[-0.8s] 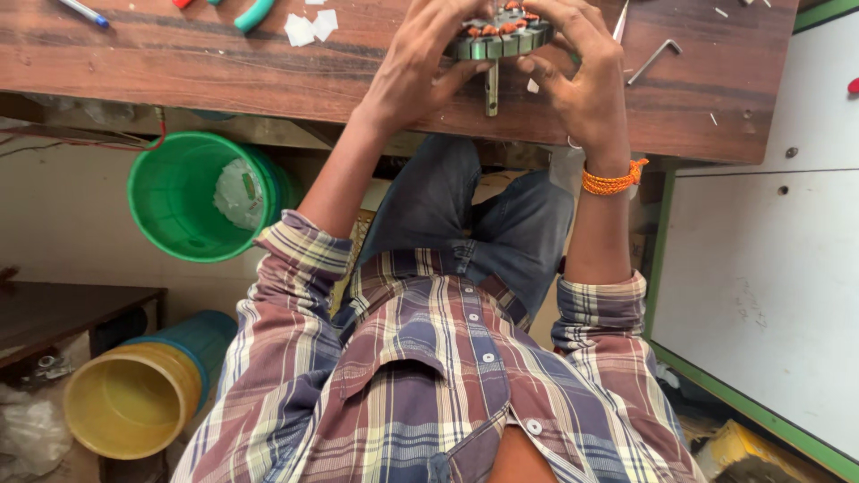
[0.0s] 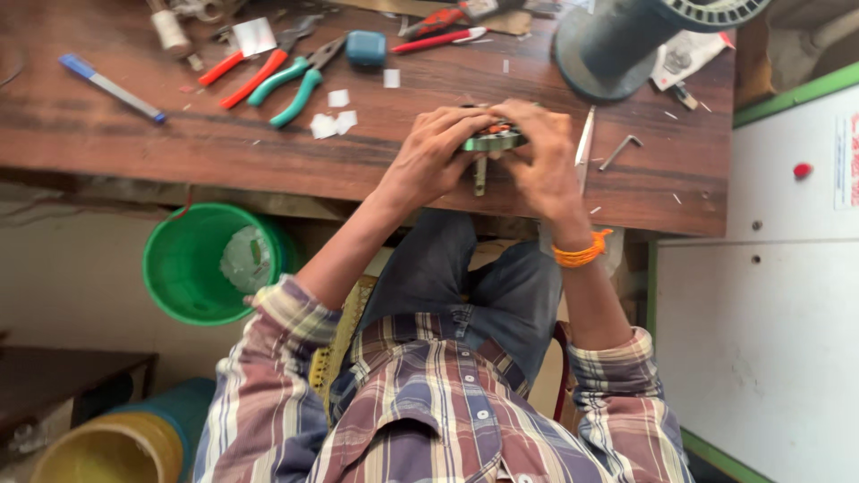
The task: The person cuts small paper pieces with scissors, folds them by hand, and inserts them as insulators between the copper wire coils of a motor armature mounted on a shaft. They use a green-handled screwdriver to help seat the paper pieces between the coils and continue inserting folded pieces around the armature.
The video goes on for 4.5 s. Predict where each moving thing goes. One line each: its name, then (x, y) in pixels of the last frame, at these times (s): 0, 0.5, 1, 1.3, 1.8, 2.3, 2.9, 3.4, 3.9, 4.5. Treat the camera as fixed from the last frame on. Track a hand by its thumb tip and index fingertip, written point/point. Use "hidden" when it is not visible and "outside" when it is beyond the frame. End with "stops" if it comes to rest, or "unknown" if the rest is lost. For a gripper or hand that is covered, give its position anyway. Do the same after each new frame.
silver metal scissors: (582, 153) (582, 153) (582, 153) (577, 176) (578, 184) (604, 241) (462, 293) (484, 279) (594, 208) (590, 179)
small white paper piece: hidden hidden hidden (316, 182) (270, 196) (400, 242) (454, 260) (454, 249) (458, 277) (464, 284)
right hand: (492, 158)/(496, 105) (599, 211)/(602, 203) (589, 216)/(586, 207) (582, 207)/(581, 203) (573, 214)/(584, 206) (568, 277)/(575, 250) (457, 365)/(439, 322) (472, 335)/(464, 307) (606, 222)/(596, 204) (470, 283)/(473, 274)

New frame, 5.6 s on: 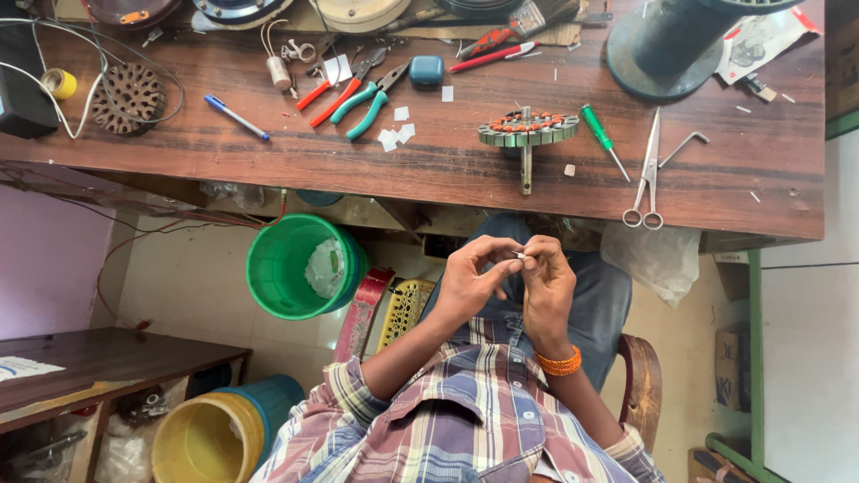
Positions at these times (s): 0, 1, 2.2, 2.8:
small white paper piece: (521, 256) (510, 271) (507, 268) (521, 296)
left hand: (516, 264)/(517, 251) (504, 272)/(507, 266) (498, 271)/(502, 266) (513, 305)/(520, 286)
right hand: (524, 258)/(523, 256) (511, 272)/(514, 267) (509, 272)/(513, 264) (530, 292)/(531, 290)

